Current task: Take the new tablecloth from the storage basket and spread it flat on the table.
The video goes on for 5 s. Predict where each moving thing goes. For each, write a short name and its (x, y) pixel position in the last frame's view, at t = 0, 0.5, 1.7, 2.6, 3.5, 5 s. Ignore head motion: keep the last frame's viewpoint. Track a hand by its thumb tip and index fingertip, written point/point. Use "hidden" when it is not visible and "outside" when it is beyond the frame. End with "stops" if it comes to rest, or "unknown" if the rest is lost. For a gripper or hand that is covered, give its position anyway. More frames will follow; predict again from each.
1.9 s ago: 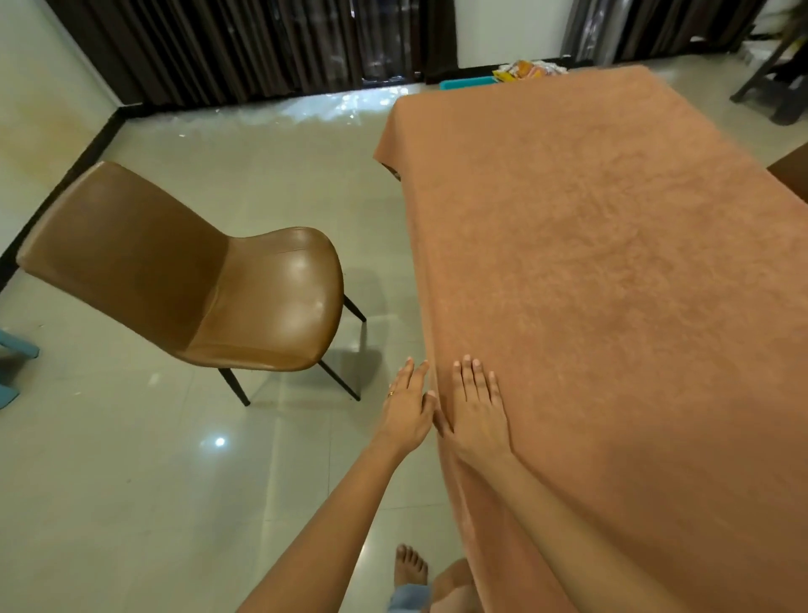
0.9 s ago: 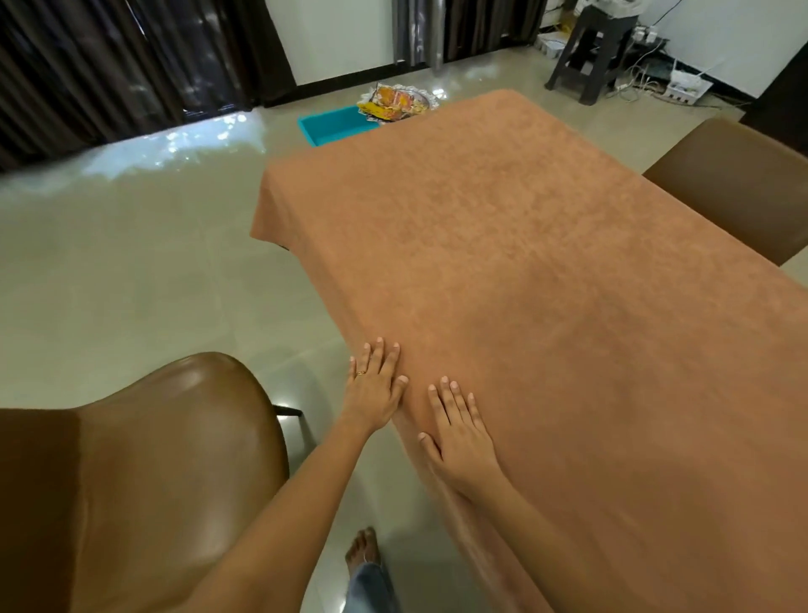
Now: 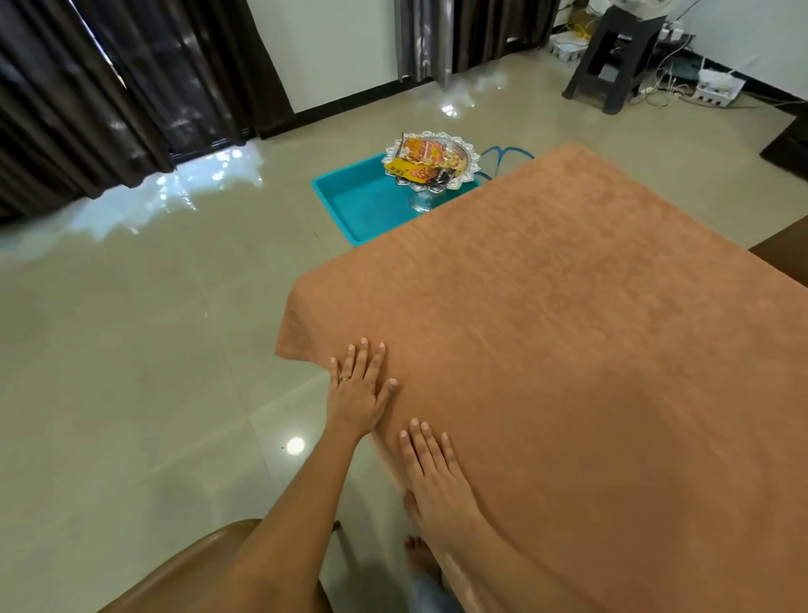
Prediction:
left hand: (391, 372)/(375, 339) (333, 292)/(309, 275) (329, 260)/(333, 252) (374, 277)/(370, 254) (524, 433)/(510, 387) outside
right hand: (405, 496)/(407, 434) (375, 455)/(371, 389) (334, 296)/(350, 273) (430, 313)/(459, 291) (623, 525)/(646, 496) outside

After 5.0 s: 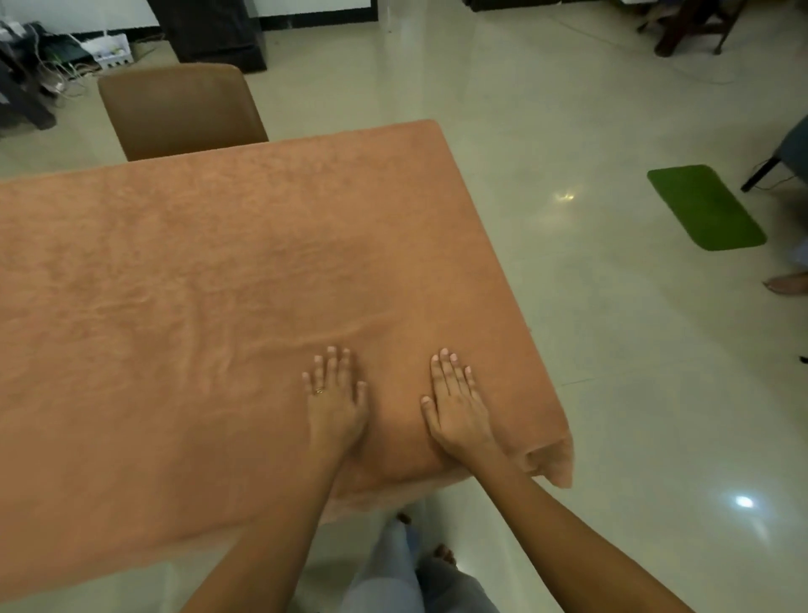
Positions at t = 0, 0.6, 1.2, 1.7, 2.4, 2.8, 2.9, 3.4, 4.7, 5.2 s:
left hand: (368, 385)/(353, 356) (447, 355)/(430, 334) (472, 344)/(446, 323) (467, 348)/(438, 332) (462, 274)/(434, 271) (453, 247)/(428, 255) (439, 221)/(412, 225) (423, 204)/(397, 208) (389, 143)/(373, 162) (374, 140)/(365, 163)
right hand: (428, 396)/(440, 359) (500, 387)/(510, 353) (503, 362)/(484, 331) (481, 330)/(454, 310) (463, 254)/(435, 247) (446, 206)/(417, 195) (430, 191)/(402, 181) (423, 174)/(398, 162) (384, 135)/(357, 142) (371, 150)/(353, 162)

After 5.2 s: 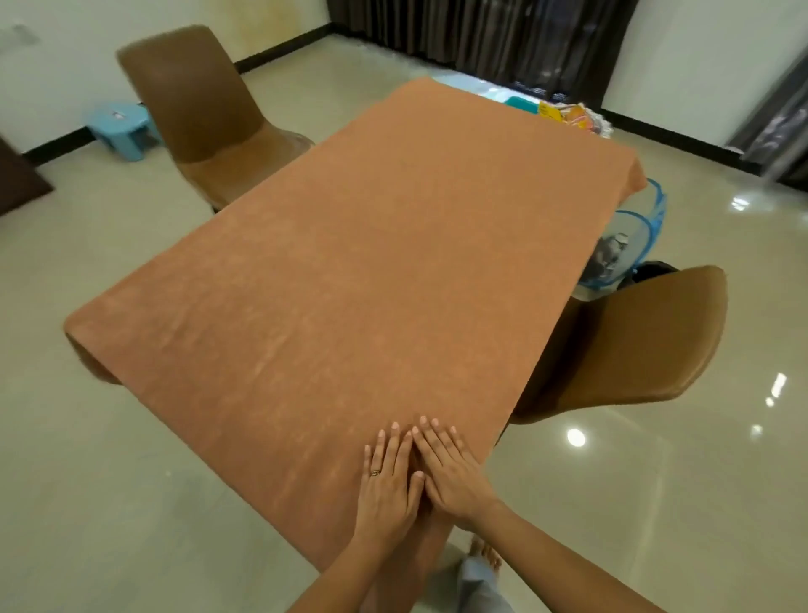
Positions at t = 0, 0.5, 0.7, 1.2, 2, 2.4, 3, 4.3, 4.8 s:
left hand: (418, 468)/(406, 438) (430, 461)/(405, 436) (451, 431)/(427, 409) (450, 427)/(425, 408) (519, 353)/(487, 346) (530, 322)/(486, 335) (583, 239)/(548, 240) (595, 170)/(558, 183) (600, 174)/(569, 182)
right hand: (424, 470)/(421, 429) (461, 426)/(450, 393) (455, 433)/(439, 400) (488, 383)/(468, 356) (550, 326)/(523, 300) (582, 255)/(560, 237) (607, 205)/(588, 192) (605, 136)/(589, 128) (618, 137)/(601, 134)

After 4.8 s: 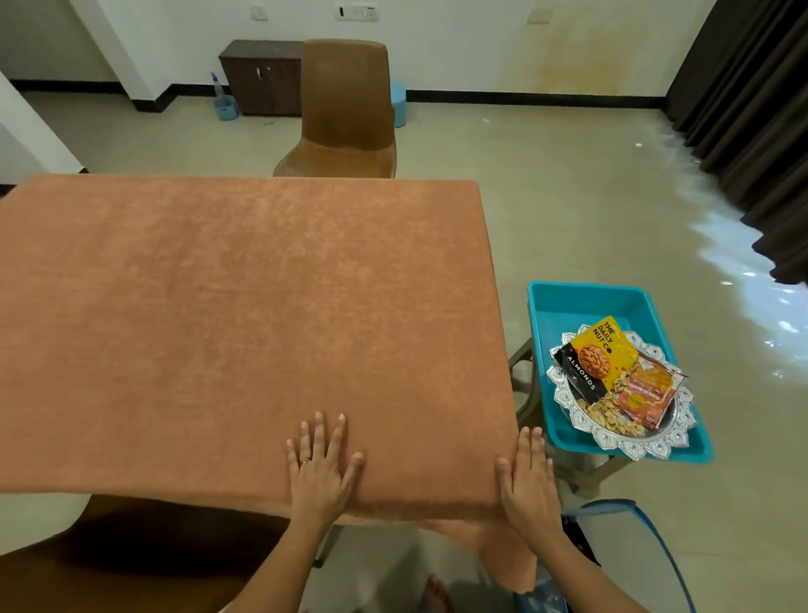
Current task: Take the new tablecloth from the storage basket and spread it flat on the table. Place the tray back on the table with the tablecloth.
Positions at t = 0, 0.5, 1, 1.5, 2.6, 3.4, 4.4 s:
silver pedestal tray: (622, 391) (622, 391) (622, 391) (622, 391) (643, 357) (360, 230) (140, 252)
yellow almond packet: (596, 358) (596, 358) (596, 358) (596, 358) (616, 331) (323, 215) (102, 245)
orange snack packet: (648, 389) (648, 389) (648, 389) (648, 389) (679, 355) (385, 198) (159, 223)
handful of nut snacks: (614, 415) (614, 415) (614, 415) hidden (646, 385) (376, 254) (152, 272)
left hand: (359, 453)/(337, 417) (390, 427)/(381, 392) (419, 409)/(418, 376) (542, 355)/(533, 332) (593, 323)/(577, 314) (286, 227)/(263, 225) (74, 258)/(62, 260)
right hand: (503, 453)/(528, 427) (449, 429)/(464, 394) (445, 407)/(463, 376) (587, 391)/(620, 381) (686, 383)/(751, 375) (405, 229)/(443, 187) (190, 236)/(210, 215)

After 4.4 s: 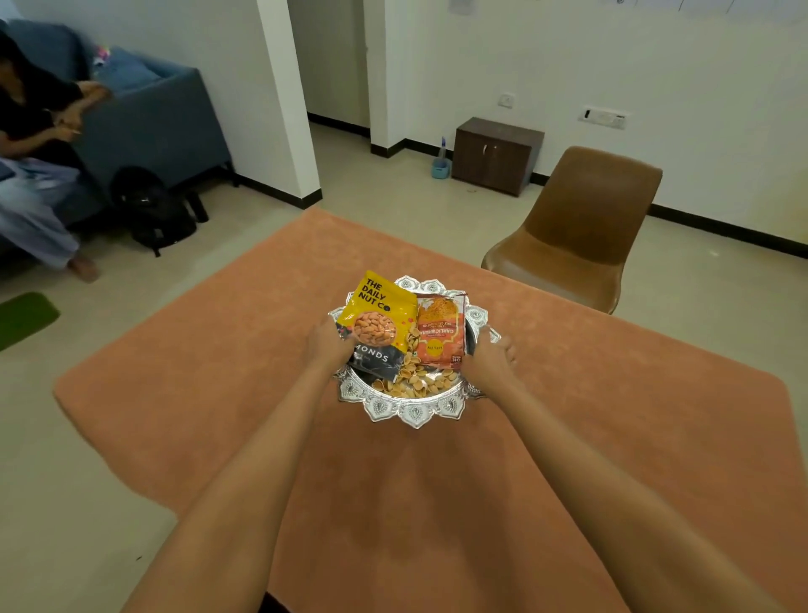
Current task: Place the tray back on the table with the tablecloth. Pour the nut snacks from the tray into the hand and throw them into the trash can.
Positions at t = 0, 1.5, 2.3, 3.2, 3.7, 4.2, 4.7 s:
yellow almond packet: (375, 325) (565, 353) (569, 449) (568, 442) stops
orange snack packet: (441, 331) (630, 380) (646, 487) stops
handful of nut snacks: (415, 379) (409, 369) (409, 369) (409, 369) (386, 377) (407, 380) (387, 376)
left hand: (356, 337)/(342, 331) (542, 367)/(531, 359) (558, 478)/(553, 442) (360, 349)/(355, 336) (341, 345)/(342, 323) (367, 356)/(375, 340) (354, 350)/(370, 330)
right hand: (461, 353)/(483, 333) (656, 397)/(653, 399) (622, 496)/(650, 469) (414, 331)/(433, 313) (366, 346)/(359, 329) (437, 355)/(436, 356) (388, 349)/(396, 341)

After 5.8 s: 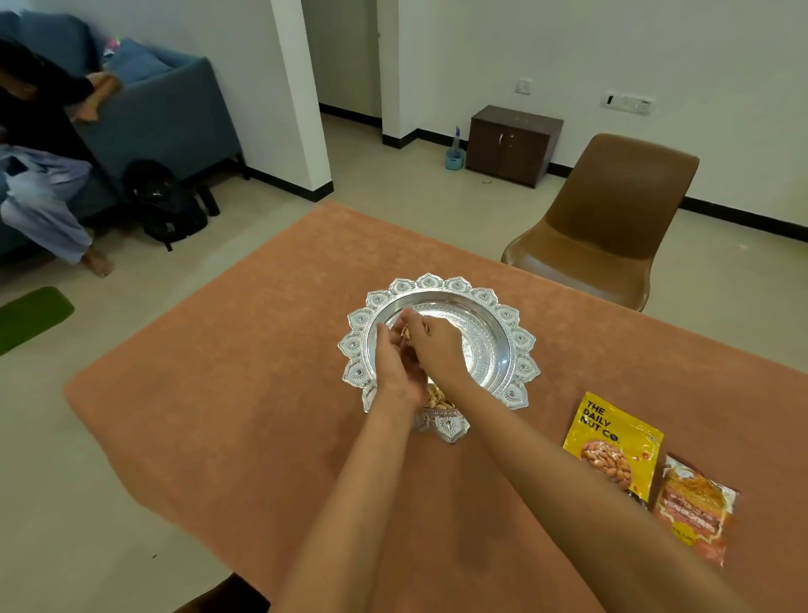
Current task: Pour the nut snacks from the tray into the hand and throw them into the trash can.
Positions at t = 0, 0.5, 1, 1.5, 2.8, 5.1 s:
handful of nut snacks: (408, 349) (410, 354) (377, 352) (381, 353) hidden outside
left hand: (387, 321)/(415, 313) (397, 332)/(410, 323) (362, 329)/(377, 312) (366, 330)/(386, 313) unknown
right hand: (411, 314)/(406, 344) (411, 312)/(393, 320) (398, 374)/(407, 375) (429, 345)/(429, 368) unknown

